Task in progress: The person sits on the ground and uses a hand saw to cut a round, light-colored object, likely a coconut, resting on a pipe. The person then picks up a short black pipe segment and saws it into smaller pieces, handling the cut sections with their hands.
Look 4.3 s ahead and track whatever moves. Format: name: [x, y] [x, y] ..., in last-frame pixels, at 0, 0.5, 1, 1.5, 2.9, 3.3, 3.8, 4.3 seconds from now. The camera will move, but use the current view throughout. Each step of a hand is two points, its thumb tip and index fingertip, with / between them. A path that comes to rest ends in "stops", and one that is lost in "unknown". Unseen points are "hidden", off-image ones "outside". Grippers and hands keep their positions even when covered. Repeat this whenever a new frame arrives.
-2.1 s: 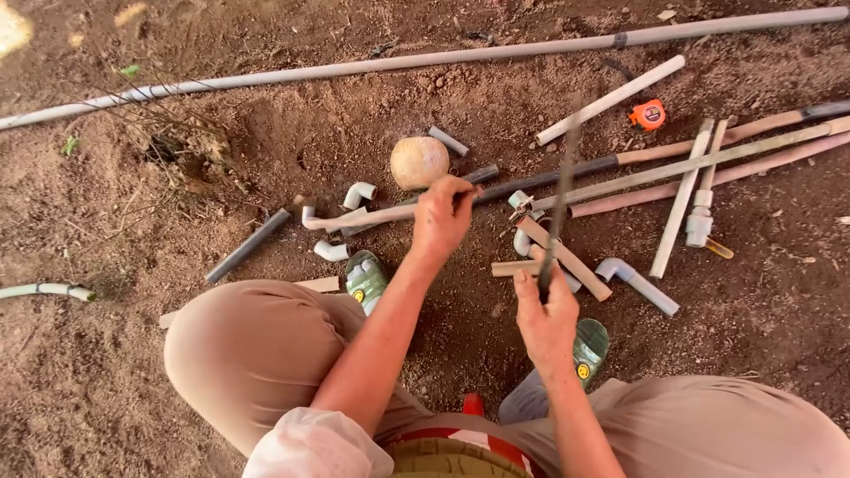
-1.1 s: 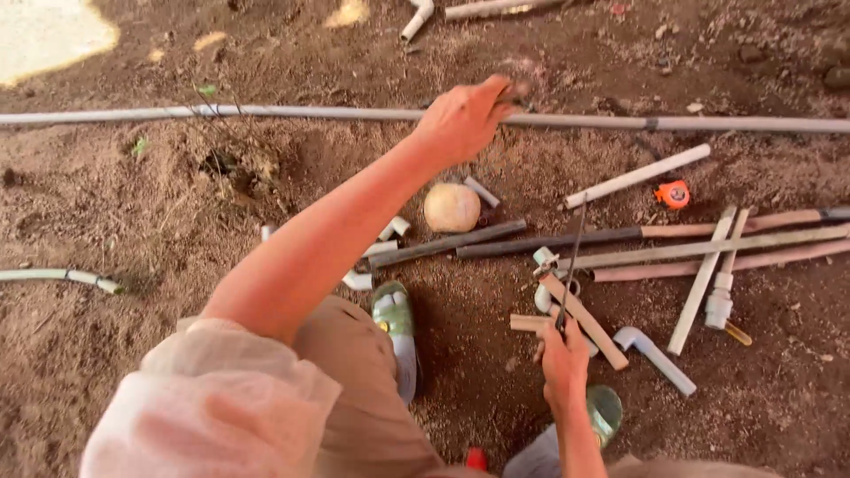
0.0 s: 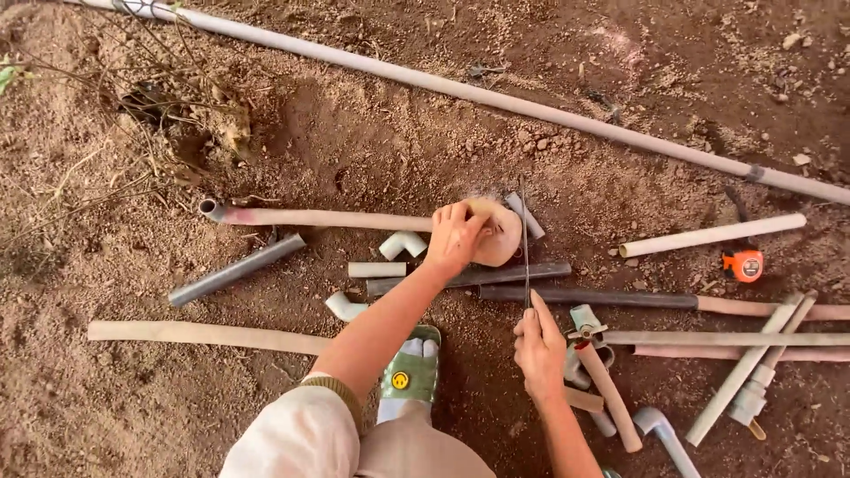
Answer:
hand saw with black handle: [526, 252] [532, 260] [534, 253] [530, 263] [528, 251] [524, 245] [525, 242] [553, 265]
pinkish pipe with grey elbow: [348, 220] [363, 214] [392, 223] [385, 232] [383, 232] [384, 233] [385, 235] [388, 225]
left hand: [489, 231]/[487, 219] [493, 237]/[501, 222] [524, 247]/[520, 227] [515, 249]/[517, 234] [504, 249]/[512, 232] [502, 249]/[508, 233] [500, 252]/[504, 238] [506, 244]/[506, 229]
right hand: [529, 316]/[532, 295] [536, 319]/[540, 299] [541, 313]/[542, 298] [539, 320]/[536, 305] [531, 315]/[532, 296] [522, 305]/[523, 285] [523, 296]/[523, 279] [555, 319]/[555, 300]

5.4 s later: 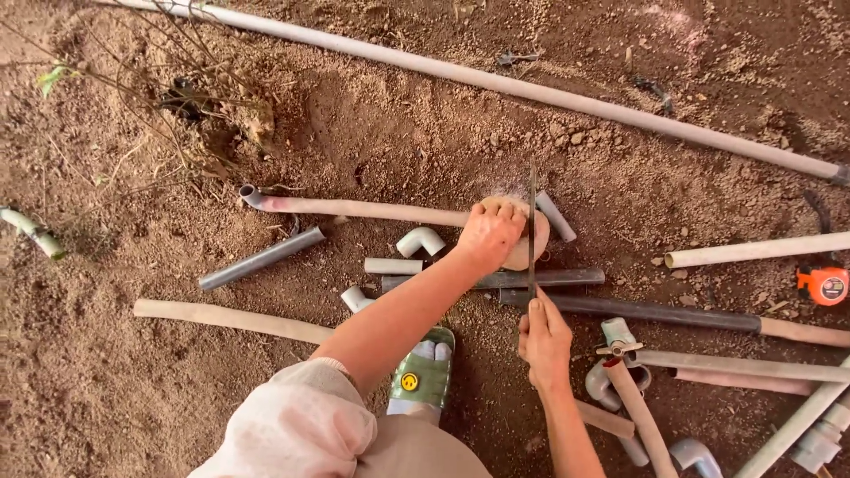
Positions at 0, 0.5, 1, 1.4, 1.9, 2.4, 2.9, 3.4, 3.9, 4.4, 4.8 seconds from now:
hand saw with black handle: [531, 239] [529, 242] [530, 234] [529, 220] [525, 216] [524, 219] [524, 215] [526, 219] [525, 218] [522, 209] [559, 280]
right hand: [540, 305]/[535, 289] [536, 306]/[529, 292] [535, 301]/[528, 286] [532, 281]/[524, 268] [528, 280]/[521, 264] [526, 286]/[520, 269] [520, 278]/[515, 259] [525, 279]/[523, 262] [520, 278]/[519, 260] [515, 266]/[520, 250] [530, 347]/[545, 321]

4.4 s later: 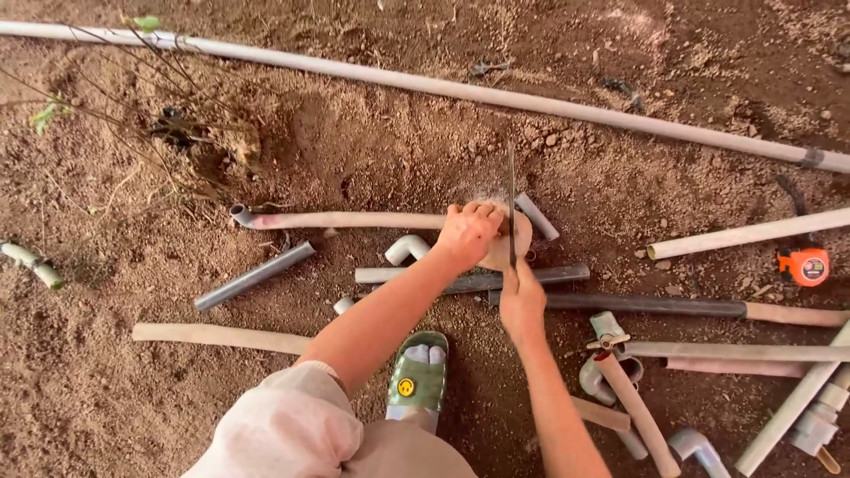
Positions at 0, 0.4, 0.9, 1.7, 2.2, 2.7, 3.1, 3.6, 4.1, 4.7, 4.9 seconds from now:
hand saw with black handle: [511, 212] [552, 280] [523, 264] [521, 257] [519, 252] [519, 261] [524, 255] [516, 258] [516, 216] [528, 244] [520, 249]
right hand: [507, 268]/[512, 252] [527, 348]/[541, 321] [519, 327]/[529, 300] [522, 330]/[530, 303] [517, 323]/[526, 296] [526, 330]/[526, 307] [527, 318]/[534, 296] [515, 316]/[523, 297] [520, 266]/[526, 254] [529, 312]/[536, 288] [523, 315]/[532, 290]

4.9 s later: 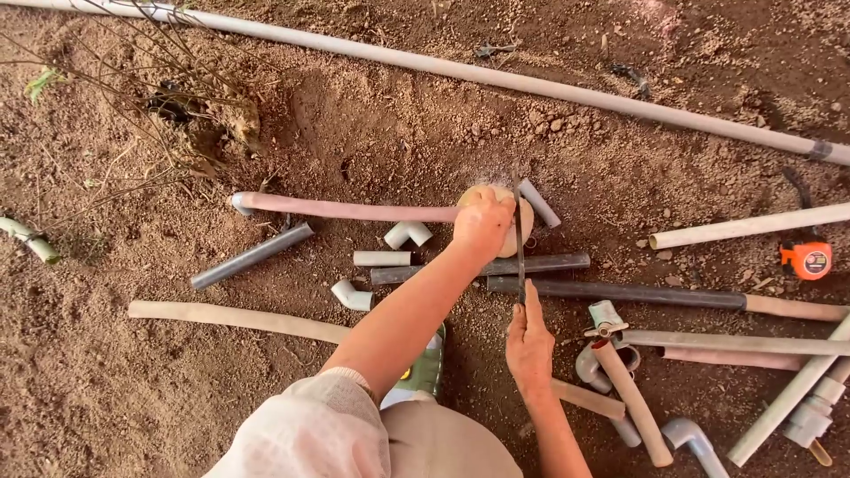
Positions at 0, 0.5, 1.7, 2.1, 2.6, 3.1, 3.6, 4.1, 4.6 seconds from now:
hand saw with black handle: [519, 242] [517, 235] [514, 240] [509, 213] [512, 199] [511, 221] [521, 283] [668, 292] [624, 418]
pinkish pipe with grey elbow: [372, 211] [369, 211] [368, 216] [366, 215] [363, 216] [362, 219] [370, 221] [393, 295] [451, 396]
left hand: [500, 214]/[498, 209] [492, 218]/[495, 193] [496, 213]/[495, 212] [491, 212]/[491, 210] [492, 209]/[492, 212] [492, 213]/[493, 218] [491, 221]/[488, 212] [519, 278]/[516, 266] [550, 373]/[548, 370]
right hand: [523, 308]/[531, 283] [517, 307]/[532, 278] [515, 308]/[526, 282] [514, 270]/[521, 244] [509, 260]/[523, 228] [511, 277]/[522, 246] [516, 355]/[533, 326] [609, 383]/[615, 359] [576, 437]/[612, 387]

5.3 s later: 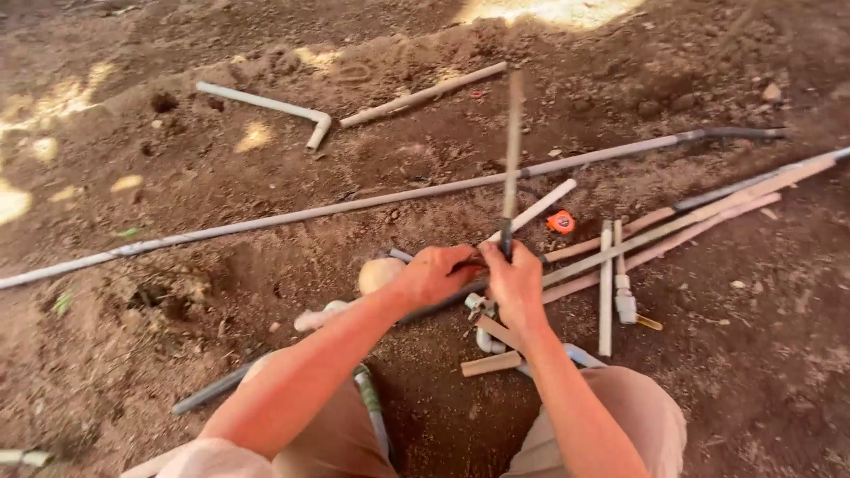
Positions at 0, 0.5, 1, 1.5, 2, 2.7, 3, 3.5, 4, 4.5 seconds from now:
hand saw with black handle: [511, 179] [574, 172] [684, 189] [546, 178] [511, 173] [550, 171] [517, 171] [548, 179] [541, 166] [503, 225]
pinkish pipe with grey elbow: [339, 311] [367, 279] [372, 257] [454, 260] [461, 255] [469, 244] [466, 248] [455, 249] [446, 228] [444, 232]
left hand: [483, 273]/[479, 270] [504, 250]/[492, 257] [484, 226]/[485, 225] [491, 245]/[510, 223] [494, 267]/[506, 240] [496, 255]/[504, 241] [500, 265]/[508, 243] [503, 250]/[505, 237] [491, 215]/[491, 219] [487, 235]/[488, 234]
right hand: [488, 243]/[488, 259] [526, 223]/[529, 236] [611, 217]/[613, 221] [494, 249]/[514, 242] [482, 253]/[503, 243] [520, 242]/[522, 243] [498, 245]/[509, 245] [520, 240]/[519, 244] [537, 239]/[536, 235] [505, 246]/[513, 226]

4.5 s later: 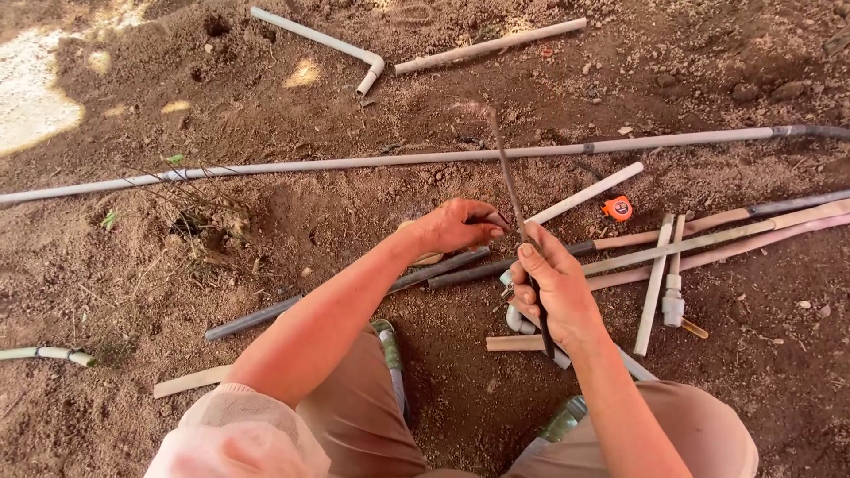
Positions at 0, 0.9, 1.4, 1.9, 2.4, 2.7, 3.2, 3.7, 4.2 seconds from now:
hand saw with black handle: [519, 223] [541, 220] [511, 229] [518, 214] [609, 220] [569, 209] [550, 194] [533, 196] [624, 186]
pinkish pipe with grey elbow: [458, 232] [468, 243] [464, 237] [464, 239] [468, 250] [468, 243] [469, 251] [471, 253] [492, 238]
left hand: [502, 234]/[502, 234] [514, 243]/[522, 236] [503, 241]/[499, 238] [510, 231]/[517, 231] [510, 250]/[514, 252] [506, 248]/[509, 244] [510, 259]/[512, 259] [512, 270]/[501, 272] [514, 246]/[507, 237]
right hand: [523, 242]/[529, 225] [547, 231]/[550, 208] [513, 250]/[518, 220] [520, 235]/[529, 211] [613, 220]/[613, 213] [535, 244]/[579, 209] [530, 255]/[562, 204] [513, 250]/[531, 215] [589, 216]/[598, 212]

